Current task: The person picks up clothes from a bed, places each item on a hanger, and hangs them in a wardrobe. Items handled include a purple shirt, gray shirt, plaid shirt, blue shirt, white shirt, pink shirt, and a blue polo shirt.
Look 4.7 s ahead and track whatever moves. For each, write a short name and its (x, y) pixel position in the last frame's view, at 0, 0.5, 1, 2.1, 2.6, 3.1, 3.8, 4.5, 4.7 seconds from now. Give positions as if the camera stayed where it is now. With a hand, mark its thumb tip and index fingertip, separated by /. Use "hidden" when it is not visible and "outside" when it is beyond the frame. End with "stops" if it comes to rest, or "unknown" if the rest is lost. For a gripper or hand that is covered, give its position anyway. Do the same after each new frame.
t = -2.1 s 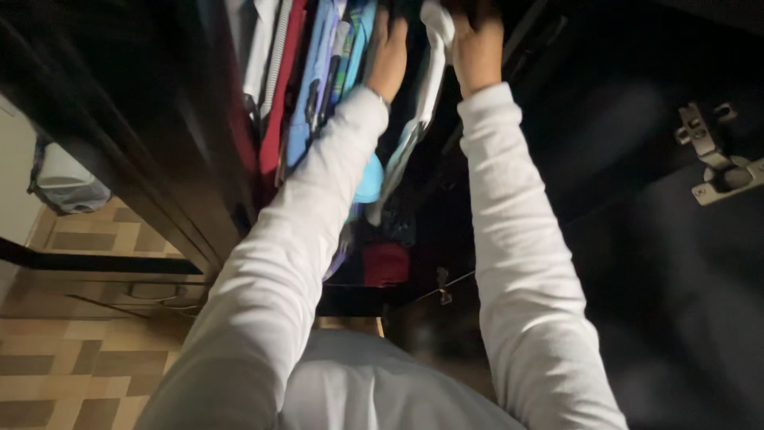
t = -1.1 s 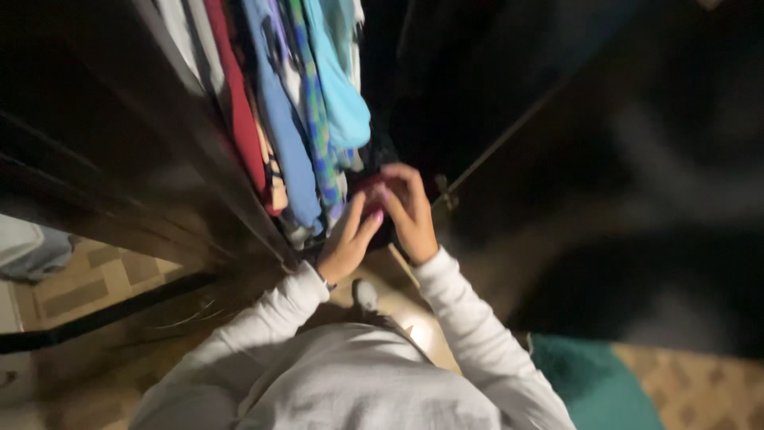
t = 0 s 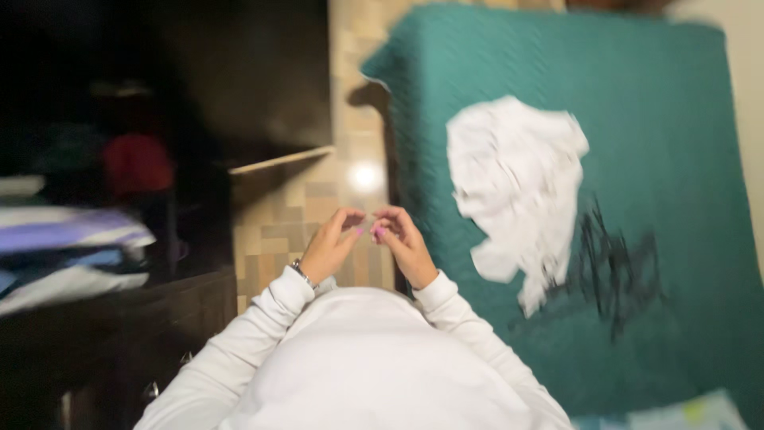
white shirt: (519, 191) (519, 191) (519, 191) (519, 191) (519, 191) (528, 190) (546, 206) (573, 227) (577, 221)
black plastic hanger: hidden hidden (639, 290) (595, 287) (607, 272) (581, 261) (589, 234) (639, 255) (662, 247)
left hand: (359, 231)/(360, 215) (492, 273)/(500, 264) (544, 292)/(545, 290) (541, 308)/(544, 304) (508, 219)/(514, 214) (510, 215)/(512, 210) (523, 195)/(515, 188) (534, 249)/(548, 257) (571, 174)/(571, 164)
right hand: (382, 231)/(378, 215) (513, 267)/(510, 254) (576, 313)/(575, 304) (584, 308)/(594, 305) (575, 291)/(572, 299) (558, 280)/(549, 280) (543, 280)/(550, 278) (573, 247)/(581, 241) (576, 241)/(593, 242)

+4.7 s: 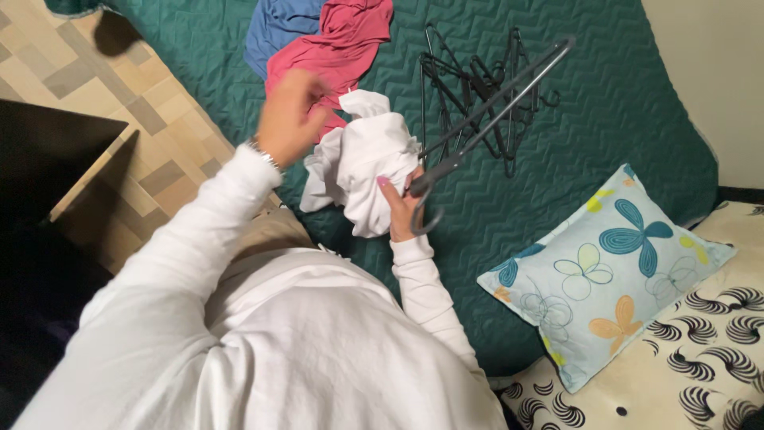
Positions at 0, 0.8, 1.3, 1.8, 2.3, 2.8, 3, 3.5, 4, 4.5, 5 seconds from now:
white shirt: (368, 161) (353, 129) (339, 103) (384, 75) (516, 58) (461, 74) (391, 108) (360, 96) (360, 112) (399, 130) (209, 200)
black plastic hanger: (451, 161) (433, 171) (430, 199) (399, 147) (560, 127) (542, 39) (562, 47) (563, 30) (496, 49) (377, 72) (228, 93)
left hand: (327, 115)/(321, 99) (392, 23)/(390, 36) outside (422, 91)/(429, 81) (370, 142)/(384, 110) (383, 144)/(386, 84) (283, 75)/outside (181, 40)/(182, 46) (242, 54)/(243, 37) (327, 89)/(317, 47) (139, 247)/(130, 233)
right hand: (380, 181)/(399, 169) (429, 191)/(406, 203) (434, 226)/(421, 236) (387, 142)/(382, 160) (508, 108)/(516, 86) (485, 65)/(481, 27) (502, 62)/(501, 38) (492, 64)/(511, 28) (437, 67)/(458, 36) (320, 99)/(339, 49) (222, 133)/(206, 116)

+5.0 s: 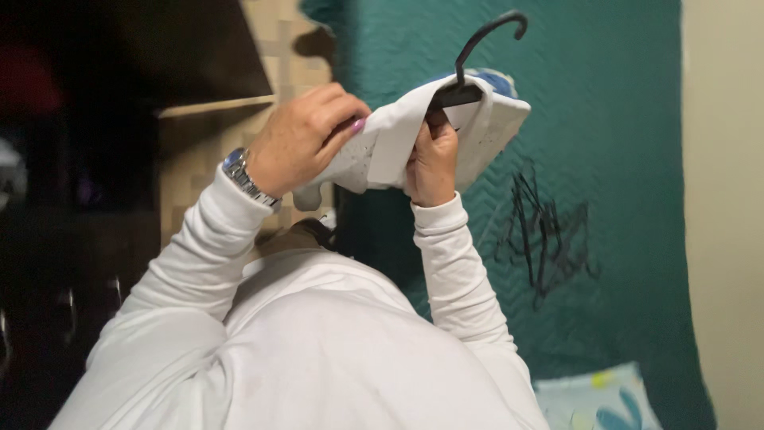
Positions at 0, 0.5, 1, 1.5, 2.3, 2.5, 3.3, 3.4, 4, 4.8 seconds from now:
white shirt: (394, 141) (294, 166) (207, 85) (42, 49) outside outside outside outside stops
black plastic hanger: (456, 96) (219, 94) outside outside hidden hidden hidden hidden hidden hidden
left hand: (363, 125)/(363, 116) (195, 214)/(191, 199) outside outside outside outside outside outside (110, 65)/(87, 27) (372, 170)/(389, 154)
right hand: (420, 118)/(415, 104) (218, 144)/(200, 136) (5, 33)/outside outside outside unknown

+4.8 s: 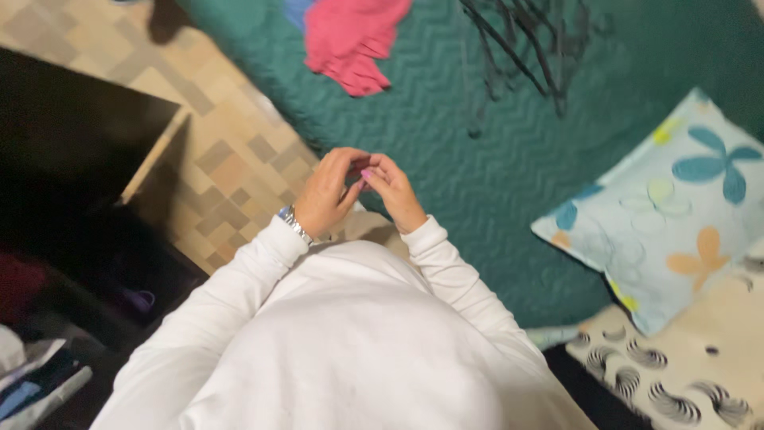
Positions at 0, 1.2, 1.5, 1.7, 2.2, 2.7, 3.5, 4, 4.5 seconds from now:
pink shirt: (352, 38) (352, 38) (352, 38) (352, 38) (352, 38) (338, 3) outside (366, 29) outside
black plastic hanger: (480, 78) (466, 19) (413, 6) outside (366, 18) (371, 27) (385, 29) (397, 31) (420, 5)
left hand: (360, 183)/(363, 156) (408, 140)/(404, 133) (400, 96)/(397, 89) (381, 91)/(375, 72) (372, 113)/(376, 103) (323, 57)/(323, 60) (387, 82)/(395, 84) (328, 19)/(354, 26) outside
right hand: (368, 171)/(359, 164) (447, 87)/(449, 89) (410, 113)/(409, 108) (397, 119)/(399, 113) (380, 37)/(378, 27) (391, 55)/(385, 53) (405, 34)/(395, 35) (382, 63)/(387, 46) (406, 63)/(416, 60)

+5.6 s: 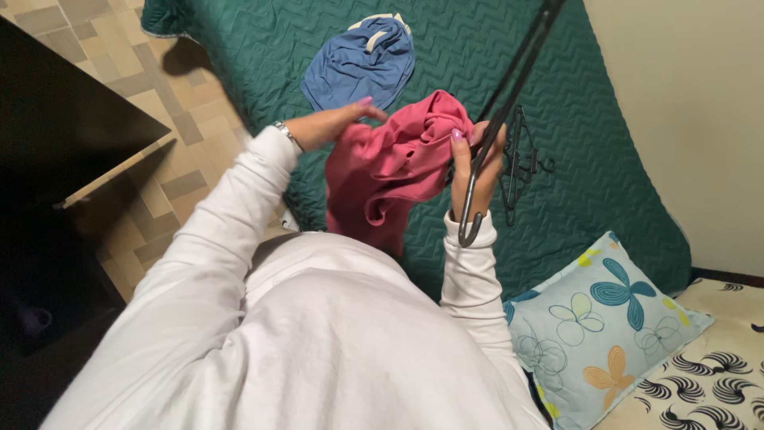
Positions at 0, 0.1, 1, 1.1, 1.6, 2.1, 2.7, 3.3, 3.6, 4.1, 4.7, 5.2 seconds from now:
pink shirt: (394, 161) (399, 156) (380, 109) (377, 129) (380, 83) (395, 145) (429, 93) (447, 71) (454, 84) (464, 100) (400, 125) (380, 130)
black plastic hanger: (495, 119) (494, 120) (455, 172) (452, 176) (474, 166) (425, 155) (443, 135) (455, 130) (476, 129) (493, 118) (443, 111) (427, 132)
left hand: (369, 118)/(388, 121) (380, 132)/(398, 112) (401, 62)/(436, 27) (418, 86)/(449, 57) (401, 46)/outside (445, 109)/(469, 67) (382, 80)/(380, 61) (408, 118)/(413, 103) (416, 174)/(407, 165) (398, 219)/(402, 214) (401, 163)/(414, 138) (341, 27)/(340, 26)
right hand: (457, 134)/(474, 141) (456, 137)/(473, 140) (461, 186)/(453, 198) (447, 175)/(441, 188) (480, 180)/(471, 187) (432, 149)/(424, 155) (454, 126)/(453, 132) (459, 120)/(455, 131) (495, 106)/(491, 129) (520, 79)/(510, 95) (428, 119)/(433, 106) (427, 138)/(429, 131)

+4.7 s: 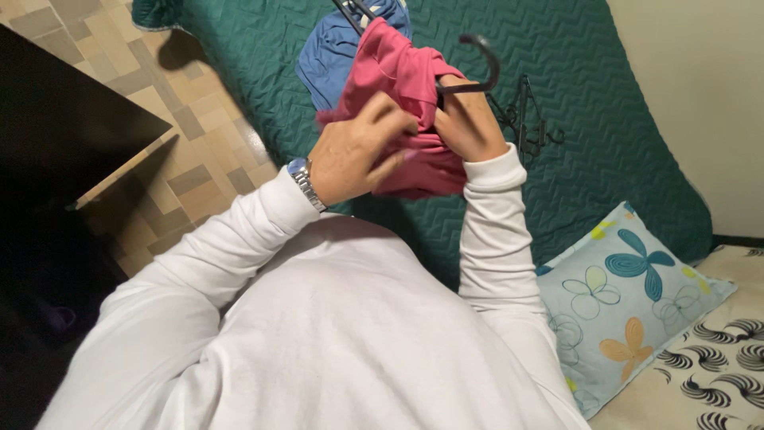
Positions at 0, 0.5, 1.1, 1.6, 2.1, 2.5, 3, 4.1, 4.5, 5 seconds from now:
pink shirt: (394, 107) (375, 115) (404, 106) (365, 148) (390, 115) (355, 102) (328, 145) (155, 201) outside outside
black plastic hanger: (439, 91) (424, 114) (440, 80) (429, 83) (392, 69) (350, 70) (290, 93) (96, 135) outside outside
left hand: (397, 147)/(408, 120) (326, 8)/(326, 7) (391, 89)/(393, 61) (425, 85)/(430, 50) (399, 19)/(405, 15) (352, 16)/(358, 8) (265, 30)/(264, 34) outside outside outside
right hand: (424, 100)/(429, 86) (424, 120)/(427, 113) (438, 89)/(439, 87) (413, 114)/(416, 104) (473, 116)/(478, 94) (454, 112)/(457, 100) (446, 103)/(453, 103) (267, 108)/(258, 101) outside outside

